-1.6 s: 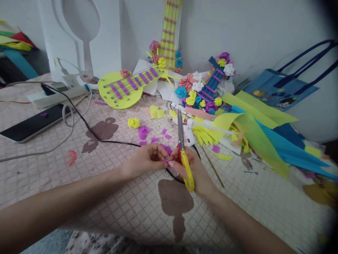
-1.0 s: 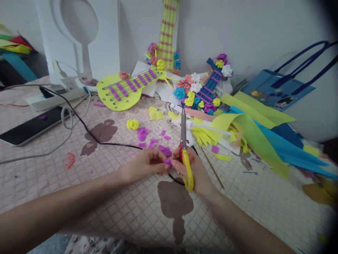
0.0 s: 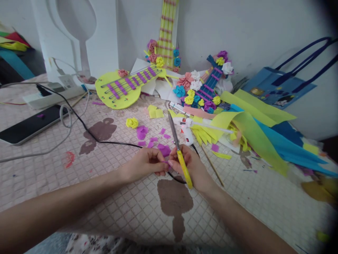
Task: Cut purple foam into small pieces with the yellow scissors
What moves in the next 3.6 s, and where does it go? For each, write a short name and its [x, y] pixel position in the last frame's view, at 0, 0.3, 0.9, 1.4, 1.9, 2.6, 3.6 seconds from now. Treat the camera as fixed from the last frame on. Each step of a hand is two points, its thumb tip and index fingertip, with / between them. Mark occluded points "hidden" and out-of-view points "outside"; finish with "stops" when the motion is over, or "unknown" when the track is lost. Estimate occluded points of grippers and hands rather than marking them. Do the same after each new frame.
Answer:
yellow and red scissors: [178, 150] [181, 148] [183, 148] [185, 147] [181, 148] stops
left hand: [173, 168]/[163, 167] [171, 157]/[166, 167] [174, 169]/[168, 170] [174, 166]/[167, 166] [170, 160]/[162, 164] [173, 164]/[165, 166] [170, 163]/[163, 165]
right hand: [165, 165]/[174, 157] [167, 161]/[177, 156] [168, 162]/[176, 155] [170, 160]/[177, 153] [169, 161]/[175, 157] [166, 164]/[174, 158] [167, 163]/[174, 159]

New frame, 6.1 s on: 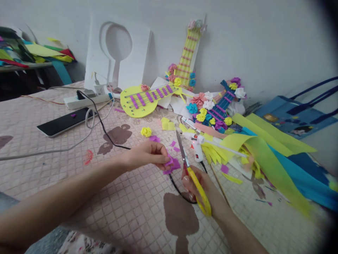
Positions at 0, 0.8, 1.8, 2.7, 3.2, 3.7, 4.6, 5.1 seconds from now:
yellow and red scissors: [188, 167] [194, 166] [196, 164] [195, 162] [187, 170] [185, 171] stops
small rounded purple foam piece: [168, 162] [176, 177] [180, 173] [180, 173] [168, 148] [165, 148] stops
left hand: [173, 161]/[166, 162] [181, 178]/[173, 180] [181, 178]/[177, 173] [184, 173]/[177, 173] [172, 148]/[164, 151] [170, 145]/[161, 148] stops
right hand: [178, 179]/[184, 181] [179, 181]/[184, 176] [181, 180]/[187, 172] [180, 176]/[187, 171] [177, 181]/[185, 184] unknown

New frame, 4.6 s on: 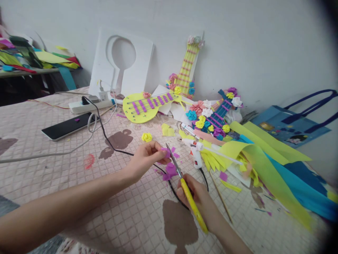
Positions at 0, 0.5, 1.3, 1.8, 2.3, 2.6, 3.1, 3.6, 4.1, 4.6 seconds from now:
yellow and red scissors: [182, 179] [183, 179] [184, 180] [185, 179] [184, 179] [185, 177] [193, 174] [192, 172] [188, 175] [183, 178]
small rounded purple foam piece: [166, 153] [166, 153] [165, 152] [166, 153] [165, 153] [167, 155] [171, 163] [178, 172] [170, 159] [167, 152]
left hand: [169, 152]/[162, 155] [169, 150]/[164, 154] [169, 151]/[163, 153] [169, 152]/[163, 155] [168, 152]/[163, 154] [170, 153]/[164, 156] [176, 166]/[169, 167] [182, 177]/[174, 177] [175, 159]/[167, 161] [172, 153]/[164, 154]
right hand: [175, 191]/[182, 193] [176, 191]/[183, 193] [174, 191]/[182, 195] [177, 191]/[187, 195] [178, 190]/[185, 195] [178, 189]/[183, 192] [180, 182]/[183, 180] [176, 179]/[182, 177] [182, 180]/[180, 183] [174, 186]/[180, 192]

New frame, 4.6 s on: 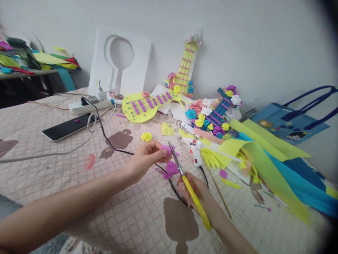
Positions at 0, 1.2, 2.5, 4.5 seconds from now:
yellow and red scissors: [183, 176] [182, 176] [194, 167] hidden
small rounded purple foam piece: [167, 150] [165, 150] [179, 178] [166, 151]
left hand: [171, 151]/[163, 153] [170, 150]/[162, 152] [182, 180]/[179, 182] [169, 150]/[163, 154]
right hand: [175, 185]/[180, 190] [173, 186]/[182, 191] [182, 181]/[183, 182] unknown

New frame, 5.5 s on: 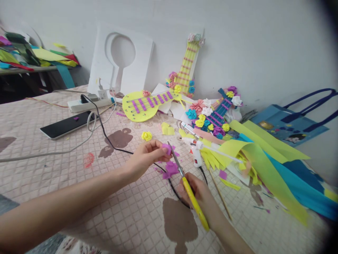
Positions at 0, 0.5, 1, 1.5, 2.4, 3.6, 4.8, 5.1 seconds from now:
yellow and red scissors: [183, 177] [183, 177] [184, 176] [191, 171] [192, 170] [188, 173] [183, 176] [183, 177]
small rounded purple foam piece: [166, 149] [166, 148] [165, 148] [179, 174] [178, 173] [169, 153] [167, 150] [167, 150]
left hand: [170, 149]/[165, 152] [169, 147]/[164, 150] [168, 146]/[163, 150] [182, 173]/[176, 178] [181, 173]/[176, 177] [171, 153]/[166, 156] [170, 149]/[165, 153] [170, 149]/[164, 154]
right hand: [175, 187]/[184, 191] [174, 187]/[184, 191] [174, 187]/[183, 191] [174, 181]/[180, 178] [175, 179]/[182, 179] [181, 180]/[181, 186] [176, 185]/[183, 190] [174, 188]/[181, 190]

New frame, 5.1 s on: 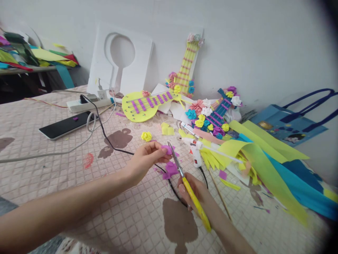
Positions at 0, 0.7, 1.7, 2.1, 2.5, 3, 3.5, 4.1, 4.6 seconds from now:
yellow and red scissors: [183, 177] [183, 177] [185, 177] [185, 177] [187, 174] [192, 171] [194, 168] [199, 166] [199, 167]
small rounded purple foam piece: [166, 150] [166, 150] [167, 150] [167, 149] [155, 146] [156, 146] [156, 146] [156, 146] hidden
square purple foam piece: [172, 169] [172, 169] [172, 169] [172, 169] [172, 169] [172, 169] [172, 169] [182, 166] [184, 175]
left hand: [169, 150]/[164, 154] [169, 150]/[163, 153] [168, 149]/[163, 153] [169, 150]/[163, 152] [156, 145]/[153, 147] [152, 142]/[152, 143] [174, 175]/[172, 174] [176, 167]/[177, 170] [172, 156]/[172, 154]
right hand: [174, 188]/[181, 190] [175, 185]/[182, 189] [176, 185]/[183, 192] [175, 188]/[184, 192] [176, 184]/[186, 188] [185, 178]/[190, 184] [187, 174]/[189, 180] [189, 172]/[191, 178] [186, 177]/[191, 174]

